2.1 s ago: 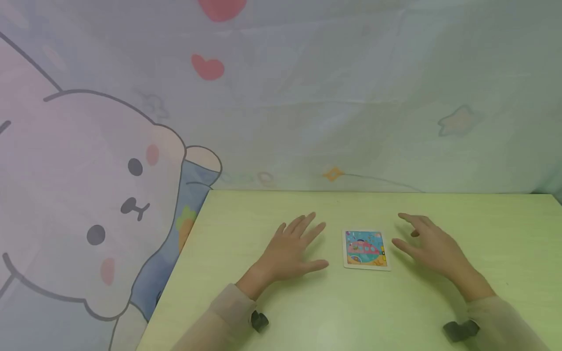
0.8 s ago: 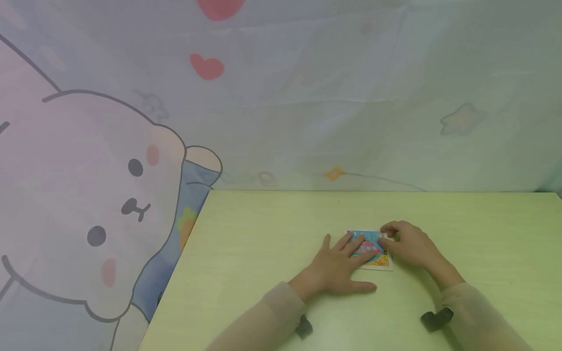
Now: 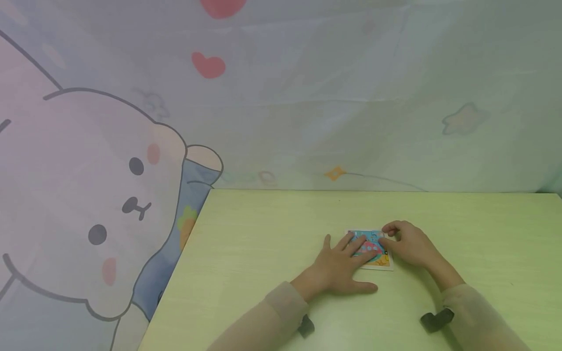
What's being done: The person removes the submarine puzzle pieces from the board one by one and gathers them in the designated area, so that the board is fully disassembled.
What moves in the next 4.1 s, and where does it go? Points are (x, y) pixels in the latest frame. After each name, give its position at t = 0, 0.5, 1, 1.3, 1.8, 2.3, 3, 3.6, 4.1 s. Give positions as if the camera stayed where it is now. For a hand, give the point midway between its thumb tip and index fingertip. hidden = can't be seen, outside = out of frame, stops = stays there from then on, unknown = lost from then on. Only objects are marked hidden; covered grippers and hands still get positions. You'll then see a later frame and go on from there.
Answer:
light blue corner puzzle piece: (378, 236) (378, 236) (380, 235) (392, 234) (421, 236) (437, 238) stops
right hand: (372, 231) (372, 230) (376, 227) (388, 226) (412, 229) (429, 232) (429, 230) (401, 232) (379, 239)

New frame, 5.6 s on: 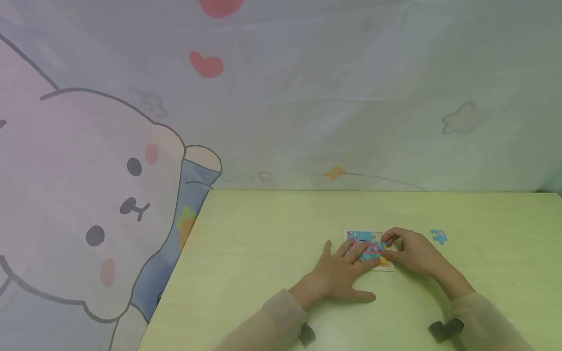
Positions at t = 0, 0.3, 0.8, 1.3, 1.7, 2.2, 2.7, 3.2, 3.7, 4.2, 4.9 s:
pink and blue edge puzzle piece: (378, 249) (379, 248) (382, 246) (402, 244) (426, 247) (441, 250) stops
right hand: (374, 243) (376, 240) (380, 239) (398, 237) (419, 239) (433, 242) (434, 241) (433, 241) (412, 242) (379, 250) (372, 253)

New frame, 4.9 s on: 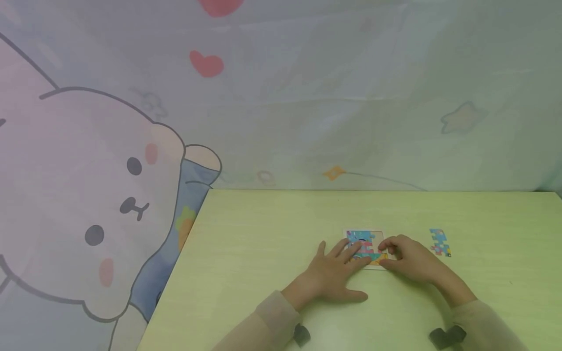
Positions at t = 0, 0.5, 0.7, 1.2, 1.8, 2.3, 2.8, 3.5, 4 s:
yellow corner puzzle piece: (381, 258) (382, 258) (382, 259) (391, 257) (436, 262) (447, 266) (445, 266) hidden hidden
right hand: (371, 252) (372, 250) (373, 249) (382, 245) (424, 248) (432, 254) (432, 253) (404, 237) (371, 229)

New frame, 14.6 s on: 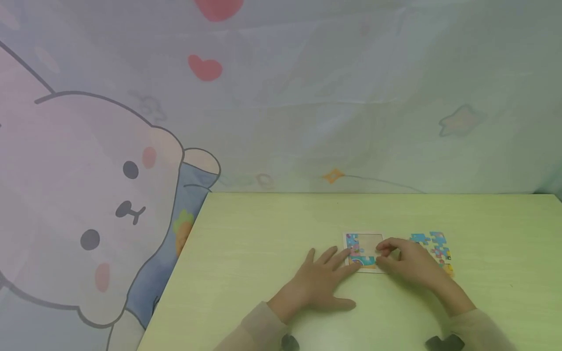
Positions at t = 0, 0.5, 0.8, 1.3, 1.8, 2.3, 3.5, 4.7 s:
blue and yellow edge puzzle piece: (368, 261) (367, 261) (368, 260) (366, 260) (376, 258) (400, 258) (425, 264) (421, 269)
right hand: (368, 250) (362, 257) (363, 257) (364, 253) (372, 248) (395, 250) (415, 257) (394, 245)

